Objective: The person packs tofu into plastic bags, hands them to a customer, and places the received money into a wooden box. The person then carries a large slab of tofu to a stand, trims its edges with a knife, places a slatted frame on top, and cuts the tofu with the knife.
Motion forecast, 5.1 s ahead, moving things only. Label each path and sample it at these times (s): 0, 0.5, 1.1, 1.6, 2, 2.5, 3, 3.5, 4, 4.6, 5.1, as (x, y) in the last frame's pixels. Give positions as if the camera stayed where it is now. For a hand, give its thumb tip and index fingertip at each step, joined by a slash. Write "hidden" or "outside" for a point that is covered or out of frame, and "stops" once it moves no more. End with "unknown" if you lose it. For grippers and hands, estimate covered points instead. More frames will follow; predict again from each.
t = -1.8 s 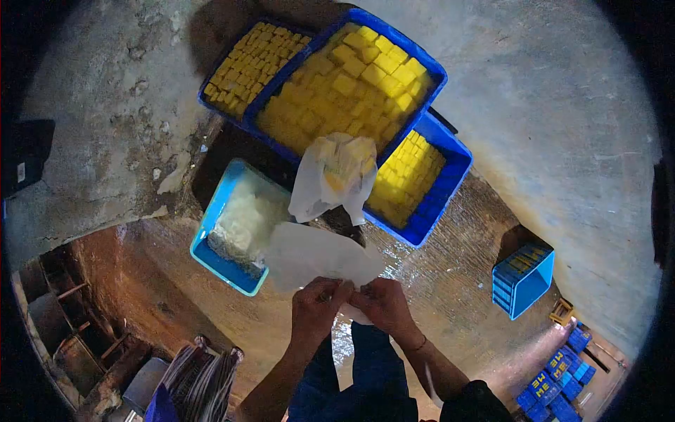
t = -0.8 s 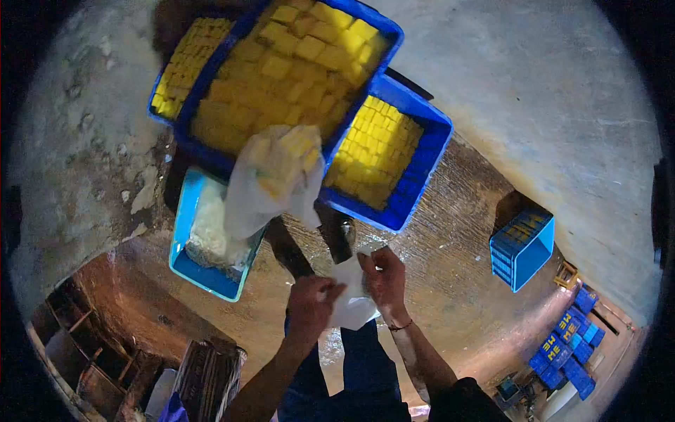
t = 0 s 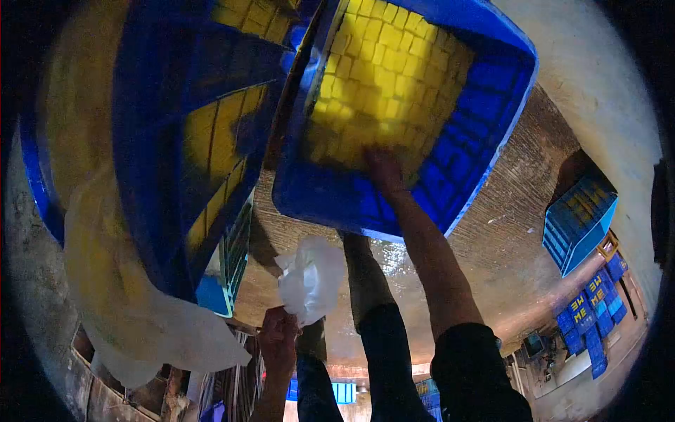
small white plastic bag: (311, 279) (303, 293) (300, 278) (291, 280) (295, 283) (304, 290) (312, 287) (313, 286) (326, 296) (316, 285) (318, 293)
handful of yellow tofu pieces: hidden hidden hidden hidden (382, 160) (318, 309) hidden hidden hidden hidden hidden
handful of yellow tofu pieces: hidden hidden hidden hidden hidden hidden hidden (399, 166) (330, 306) hidden hidden
left hand: (294, 315)/(292, 313) (299, 333)/(300, 331) (284, 323)/(284, 319) (279, 327)/(272, 328) (280, 329)/(273, 331) (298, 351)/(287, 331) (306, 332)/(292, 308) (303, 332)/(290, 310) (315, 357)/(296, 328) (308, 332)/(295, 312) (316, 345)/(305, 328)
right hand: (367, 159)/(366, 147) (363, 318)/(354, 280) (383, 170)/(395, 164) (378, 159)/(392, 145) (377, 165)/(382, 150) (340, 323)/(324, 281) (395, 172)/(403, 157) (400, 172)/(408, 157) (336, 324)/(325, 306) (372, 155)/(385, 142) (371, 305)/(355, 267)

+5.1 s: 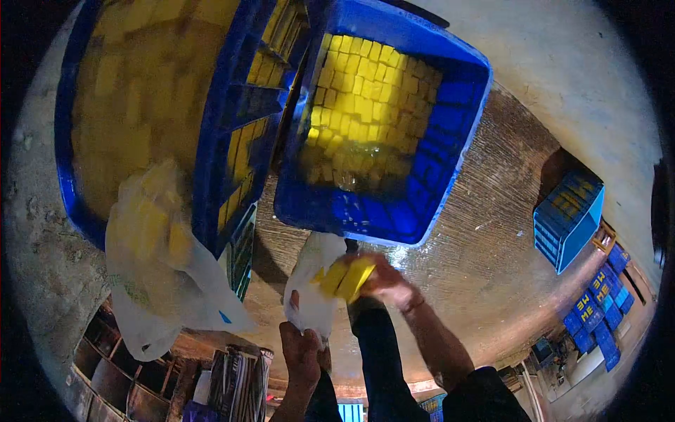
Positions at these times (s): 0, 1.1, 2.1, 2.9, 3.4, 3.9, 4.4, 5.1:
small white plastic bag: (313, 283) (307, 281) (305, 278) (281, 371) outside outside (172, 359) (136, 338)
handful of yellow tofu pieces: hidden (362, 191) (300, 284) hidden hidden hidden hidden hidden
handful of yellow tofu pieces: hidden hidden hidden (293, 386) outside hidden hidden hidden
left hand: (312, 327)/(303, 316) (308, 325)/(295, 308) (299, 321)/(292, 311) outside/(271, 399) outside outside (177, 373)/(171, 361) (150, 354)/(154, 339)
right hand: (357, 288)/(342, 257) (362, 197)/(368, 174) (335, 154)/(350, 146) (305, 386)/(292, 368) outside outside (210, 354)/(212, 341) (139, 373)/(119, 348)

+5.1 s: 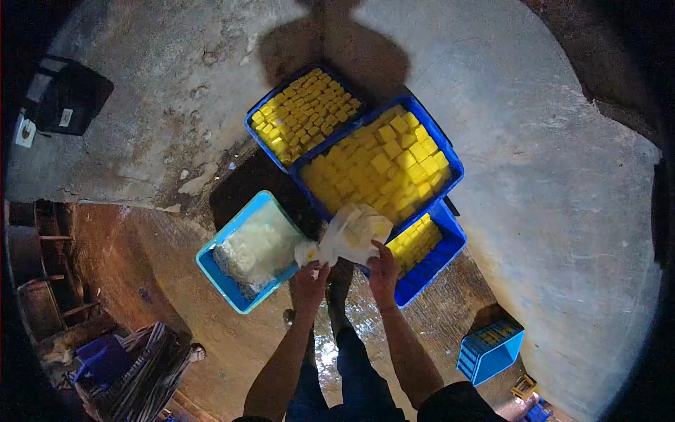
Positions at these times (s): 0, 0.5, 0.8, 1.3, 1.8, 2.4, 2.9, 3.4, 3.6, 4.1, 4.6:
small white plastic bag: (307, 254) (296, 295) (218, 375) outside outside outside outside outside outside hidden hidden
white plastic bag filled with tofu: (355, 233) (345, 265) (272, 342) outside outside hidden hidden hidden hidden hidden hidden
folded banknotes: hidden hidden hidden hidden outside outside (112, 363) (73, 366) (60, 353) hidden hidden
left hand: (328, 264)/(321, 261) (352, 312)/(325, 300) (281, 398)/(255, 395) outside outside unknown
right hand: (374, 257)/(371, 246) (361, 289)/(359, 276) outside outside outside outside (109, 363)/(109, 358) (69, 362)/(69, 360) (57, 350)/(57, 348) unknown

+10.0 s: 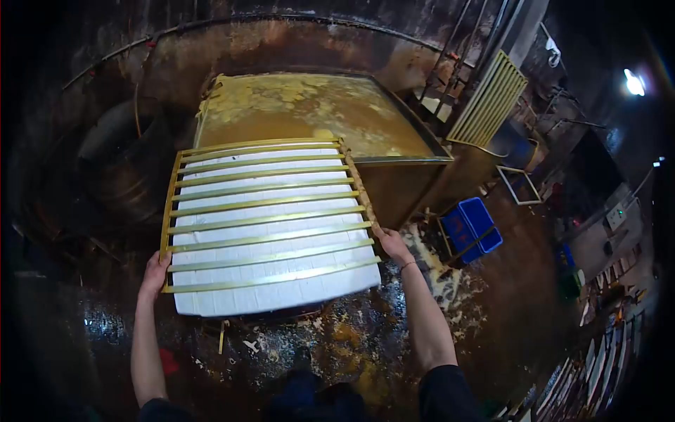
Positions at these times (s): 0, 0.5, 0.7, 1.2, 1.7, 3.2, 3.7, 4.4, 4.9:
yellow slatted frame: (268, 211) (328, 180) (424, 211) (386, 274) (370, 247) hidden hidden hidden hidden
large white tofu slab: (272, 232) (272, 232) (272, 232) (272, 232) (272, 232) (266, 213) (297, 156) (334, 144) (326, 125)
brown wooden board: hidden hidden hidden hidden hidden (259, 212) (299, 148) (331, 150) (323, 118)
left hand: (168, 250)/(170, 251) (271, 250)/(251, 215) (428, 274)/(415, 250) (362, 353)/(344, 341) outside (162, 267)/(175, 251) (214, 172)/(227, 166) (206, 203)/(185, 196) (197, 240)/(183, 227)
right hand: (375, 225)/(376, 227) (420, 261)/(415, 260) (437, 251)/(432, 247) (388, 279)/(386, 274) (384, 261)/(381, 256) (371, 255)/(358, 243) (379, 175)/(373, 170) (388, 127)/(385, 123) (336, 85)/(337, 88)

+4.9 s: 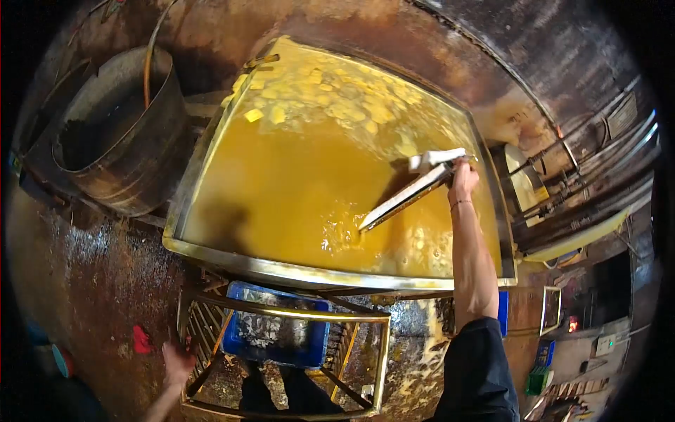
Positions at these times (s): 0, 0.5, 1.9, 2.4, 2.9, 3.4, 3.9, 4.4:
brown wooden board: (416, 195) (361, 131) (303, 406) outside hidden hidden hidden hidden
left hand: (191, 341)/(173, 317) (191, 345)/(176, 336) outside/(264, 421) unknown
right hand: (457, 156)/(456, 159) (324, 138)/(344, 119) outside unknown

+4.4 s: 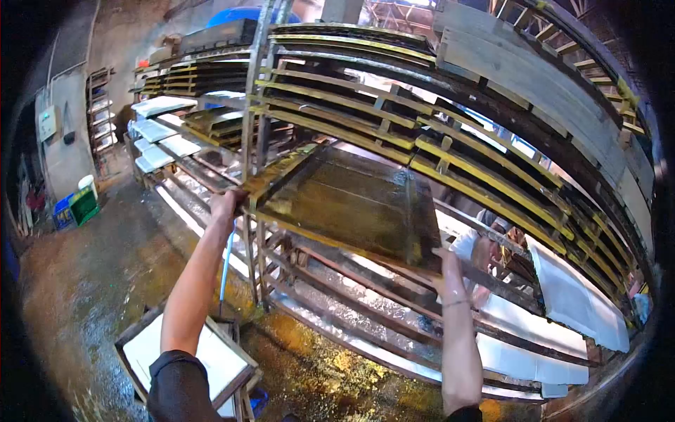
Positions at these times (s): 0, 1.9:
left hand: (237, 189)/(241, 187) (510, 407)/(510, 406)
right hand: (435, 244)/(430, 242) outside

